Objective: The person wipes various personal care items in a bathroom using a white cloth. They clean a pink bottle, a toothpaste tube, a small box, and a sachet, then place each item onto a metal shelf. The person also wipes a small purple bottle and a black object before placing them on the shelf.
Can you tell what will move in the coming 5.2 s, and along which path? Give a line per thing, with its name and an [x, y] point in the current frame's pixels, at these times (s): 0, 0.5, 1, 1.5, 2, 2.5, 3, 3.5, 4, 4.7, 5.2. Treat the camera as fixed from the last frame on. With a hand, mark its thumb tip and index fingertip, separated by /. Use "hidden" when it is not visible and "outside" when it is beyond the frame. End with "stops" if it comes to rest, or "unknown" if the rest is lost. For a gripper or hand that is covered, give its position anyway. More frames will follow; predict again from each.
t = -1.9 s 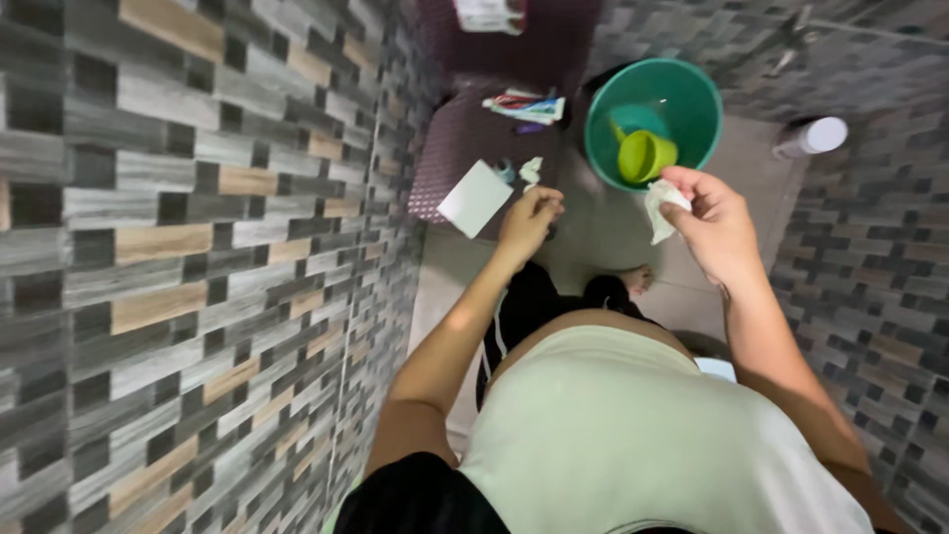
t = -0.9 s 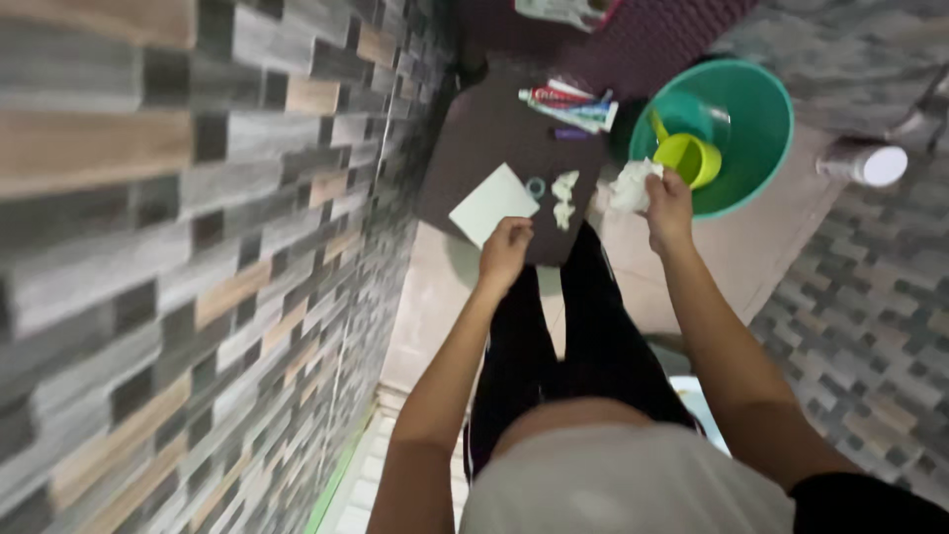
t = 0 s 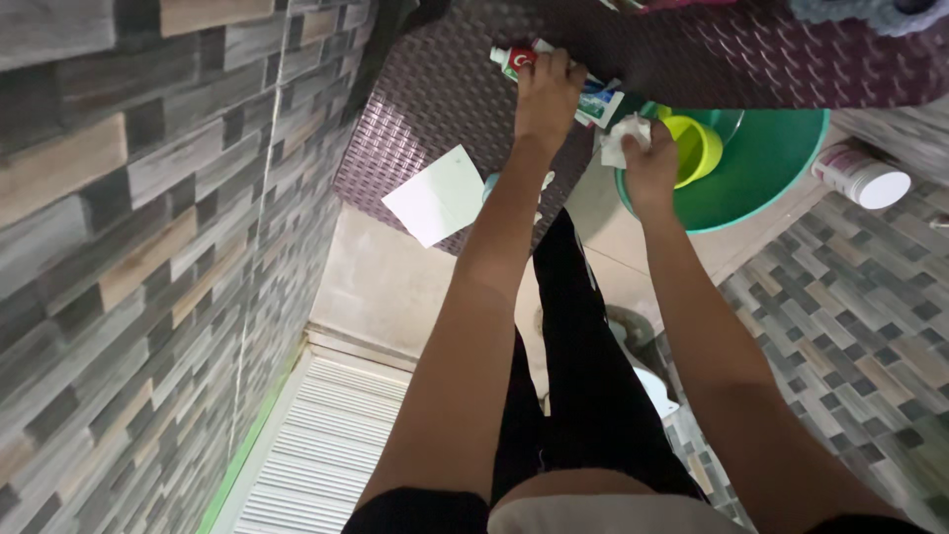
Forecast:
crumpled white cloth: [623, 141] [583, 94] [564, 83] [580, 106] [588, 235] outside outside outside outside outside outside
Colgate toothpaste tube: [560, 83] [549, 76] [538, 71] [552, 93] [539, 198] [554, 458] outside outside outside outside outside
left hand: [570, 87]/[578, 69] [505, 92]/[496, 80] [501, 113]/[483, 105] [509, 102]/[489, 89] [505, 178]/[548, 155] [472, 440]/[593, 398] outside outside outside outside outside
right hand: [627, 139]/[632, 126] [590, 113]/[587, 76] [564, 107]/[570, 63] [554, 123]/[579, 87] [604, 254]/[610, 202] outside outside outside outside outside outside

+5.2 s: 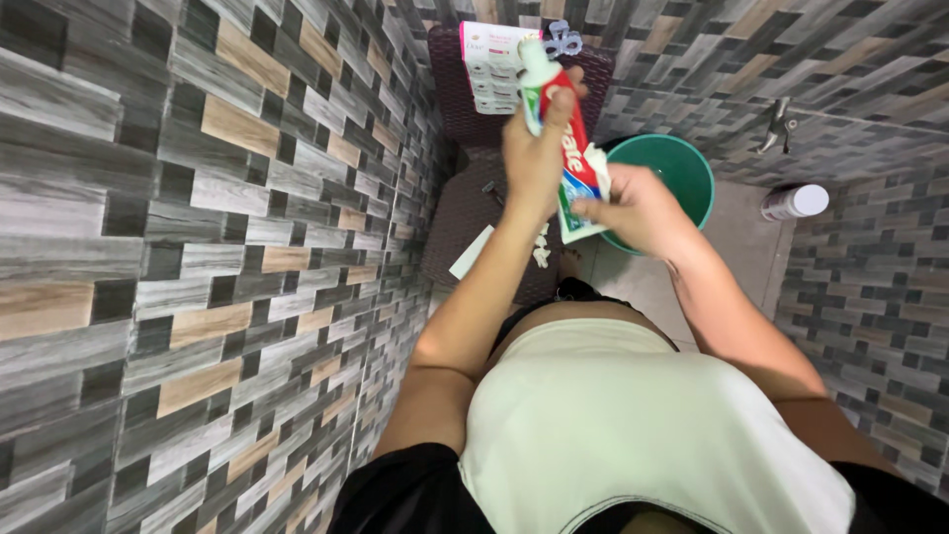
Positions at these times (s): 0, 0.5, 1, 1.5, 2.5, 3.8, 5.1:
crumpled white cloth: [598, 166] [581, 237] [567, 213] [576, 193] [632, 175] [587, 239] outside
Colgate toothpaste tube: [565, 145] [565, 120] [535, 107] [526, 110] [544, 148] [575, 187] outside
left hand: [562, 92]/[572, 74] [521, 66]/[572, 60] [473, 64]/[546, 51] [462, 72]/[532, 47] [490, 88]/[562, 88] [543, 153]/[600, 142] outside
right hand: [576, 205]/[568, 200] [589, 212]/[576, 209] [571, 238]/[592, 175] [571, 215]/[591, 160] [649, 184]/[643, 154] [539, 318]/[577, 247] outside

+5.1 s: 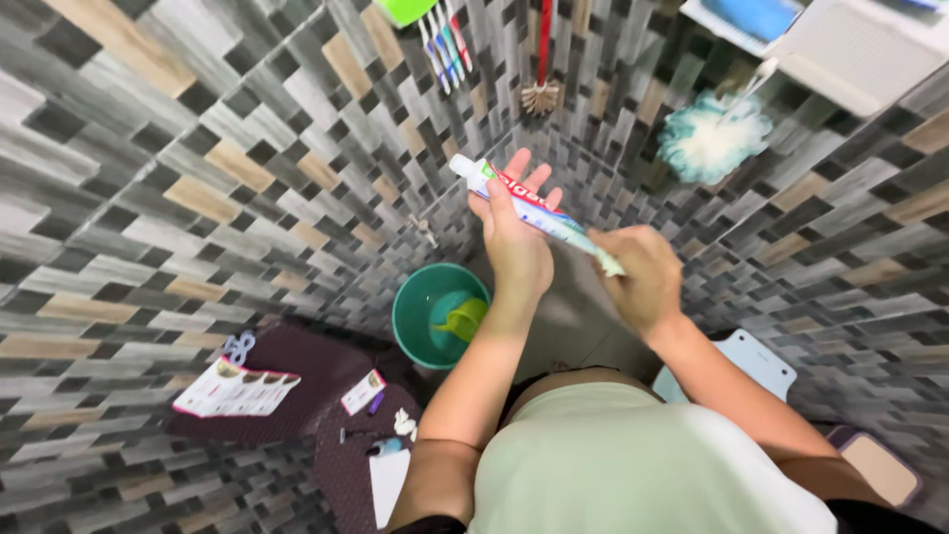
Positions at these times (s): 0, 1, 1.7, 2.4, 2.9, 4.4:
crumpled white cloth: [608, 263] outside outside outside outside [575, 167]
Colgate toothpaste tube: [531, 208] outside outside outside outside hidden
left hand: [490, 186]/[495, 164] outside outside outside outside [507, 193]/[508, 184]
right hand: [593, 255]/[596, 237] outside outside outside outside [560, 164]/[545, 153]

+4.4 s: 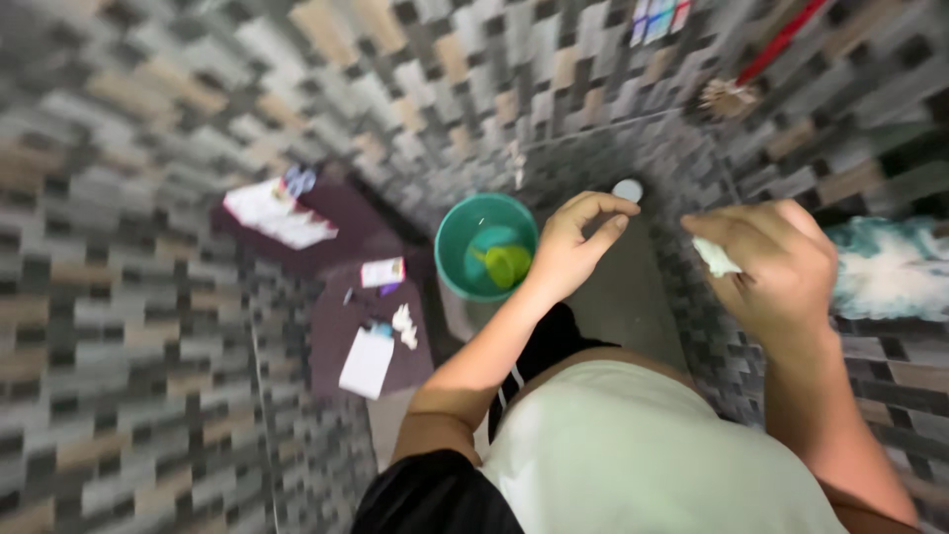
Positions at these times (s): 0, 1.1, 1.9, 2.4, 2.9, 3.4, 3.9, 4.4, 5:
crumpled white cloth: [716, 257] [381, 299] [355, 275] [377, 260] [377, 262] [376, 263] [375, 265] [277, 249] [229, 248]
white and pink Dove sachet: [383, 271] [383, 271] [383, 271] [383, 271] [384, 274] [394, 280] [361, 278] [279, 279] [253, 281]
left hand: [622, 219]/[629, 209] [395, 319]/[398, 309] [304, 324]/[307, 319] [349, 294]/[351, 291] [356, 285]/[359, 283] [355, 292]/[359, 289] [340, 293]/[326, 293] [265, 286]/[290, 270] [214, 292]/[247, 263]
right hand: [701, 240]/[695, 222] [378, 302]/[363, 296] [353, 278]/[346, 274] [370, 269]/[375, 261] [399, 281]/[396, 264] [408, 273]/[404, 256] [376, 273]/[374, 263] [282, 257]/[270, 244] [248, 277]/[227, 253]

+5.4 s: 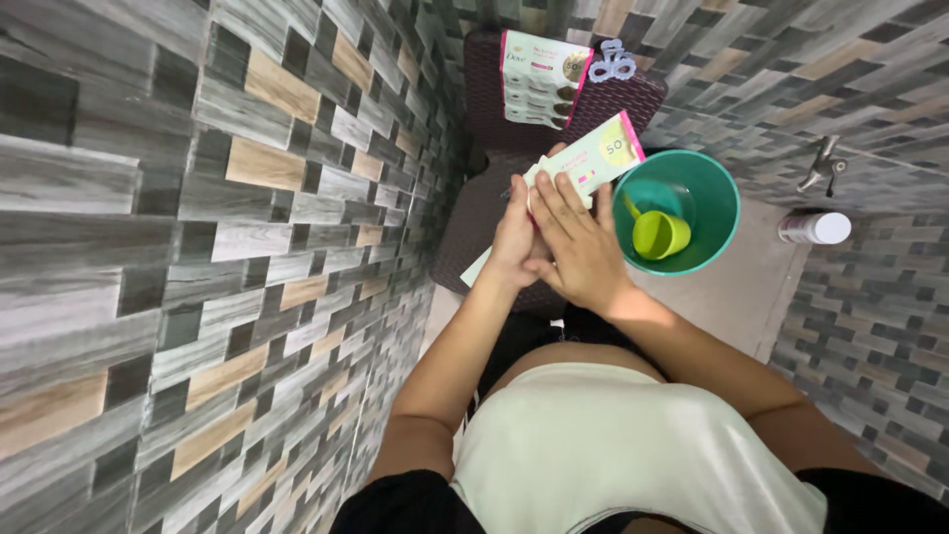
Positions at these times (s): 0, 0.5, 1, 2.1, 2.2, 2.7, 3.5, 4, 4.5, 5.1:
crumpled white cloth: [552, 178] [596, 156] [590, 186] [671, 129] [694, 137] [633, 208] [587, 161] [580, 178] [583, 141] [620, 218]
white and pink Dove sachet: [587, 160] [596, 165] [616, 157] [609, 171] [609, 163] [582, 163] [585, 163] [568, 158] [566, 171] [606, 197]
left hand: [514, 173]/[563, 151] [525, 170]/[577, 145] [534, 161]/[592, 136] [541, 161]/[564, 140] [536, 161]/[544, 146] [566, 148]/[599, 132] [535, 150]/[590, 128] [513, 141]/[562, 111] [528, 148]/[574, 127] [590, 164]/[591, 134]
right hand: [521, 265]/[536, 192] [551, 240]/[583, 161] [567, 269]/[582, 197] [658, 151]/[661, 133] [658, 154]/[671, 136] [638, 206]/[634, 193] [556, 249]/[582, 155] [545, 282]/[558, 184] [554, 229]/[567, 149] [612, 258]/[615, 222]

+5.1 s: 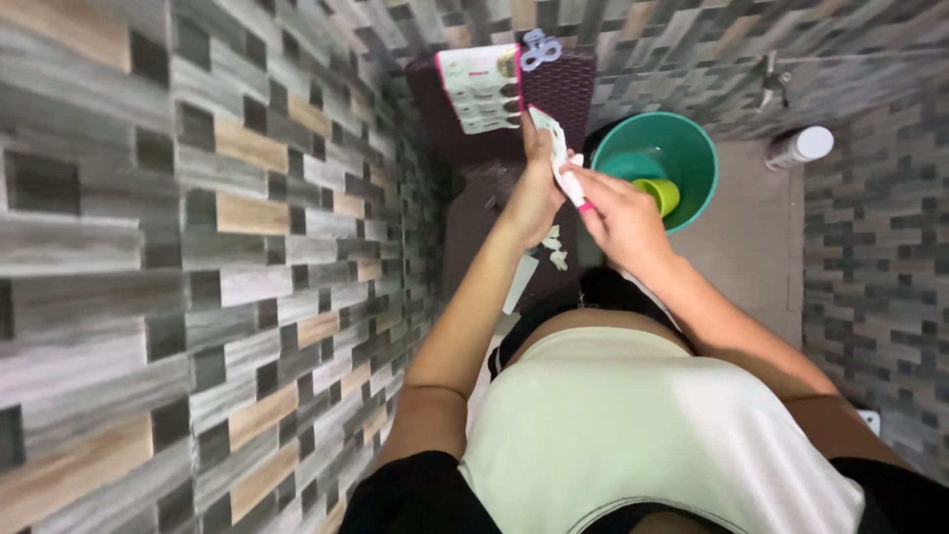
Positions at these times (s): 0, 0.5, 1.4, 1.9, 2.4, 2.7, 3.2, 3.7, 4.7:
crumpled white cloth: [572, 168] [816, 172] outside outside outside outside outside outside outside
white and pink Dove sachet: [559, 157] [745, 164] outside outside hidden hidden hidden hidden hidden
left hand: [535, 133]/[532, 112] [681, 158]/[684, 112] outside outside unknown
right hand: [579, 206]/[569, 171] [791, 183]/[806, 172] outside outside outside outside outside outside outside

